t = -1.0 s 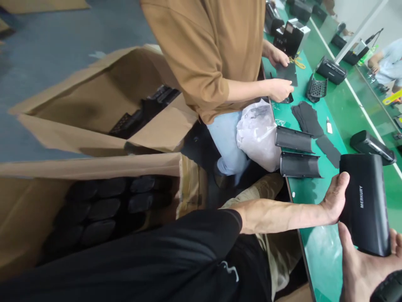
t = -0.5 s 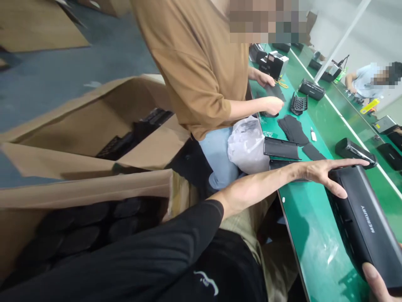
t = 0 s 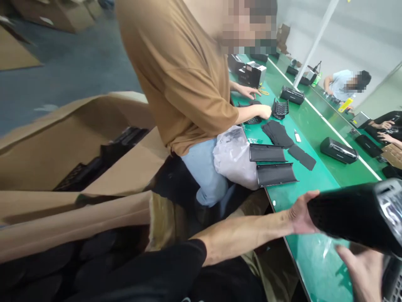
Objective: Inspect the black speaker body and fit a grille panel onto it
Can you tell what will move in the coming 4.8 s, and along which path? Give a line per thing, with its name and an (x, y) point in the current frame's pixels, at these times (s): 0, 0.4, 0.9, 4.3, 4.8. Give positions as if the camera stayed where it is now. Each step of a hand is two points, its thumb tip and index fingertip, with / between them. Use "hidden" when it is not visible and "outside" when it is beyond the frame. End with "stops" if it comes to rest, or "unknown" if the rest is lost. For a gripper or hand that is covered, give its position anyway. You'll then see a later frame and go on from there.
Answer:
black speaker body: (357, 215) (337, 220) (335, 221) (331, 209) hidden
left hand: (319, 193)/(337, 200) (322, 224)/(328, 180) (319, 220)/(324, 181) (338, 173)/(324, 166) (242, 171)/(241, 190)
right hand: (338, 237)/(378, 215) (341, 247)/(356, 213) (339, 248)/(355, 216) (334, 216)/(352, 199) unknown

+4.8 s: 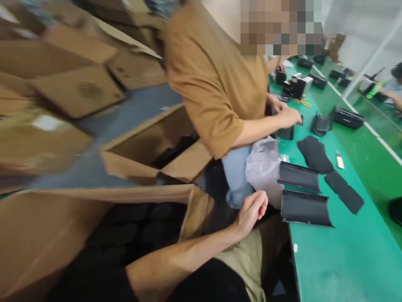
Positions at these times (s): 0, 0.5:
left hand: (268, 195)/(263, 214) (279, 192)/(283, 199)

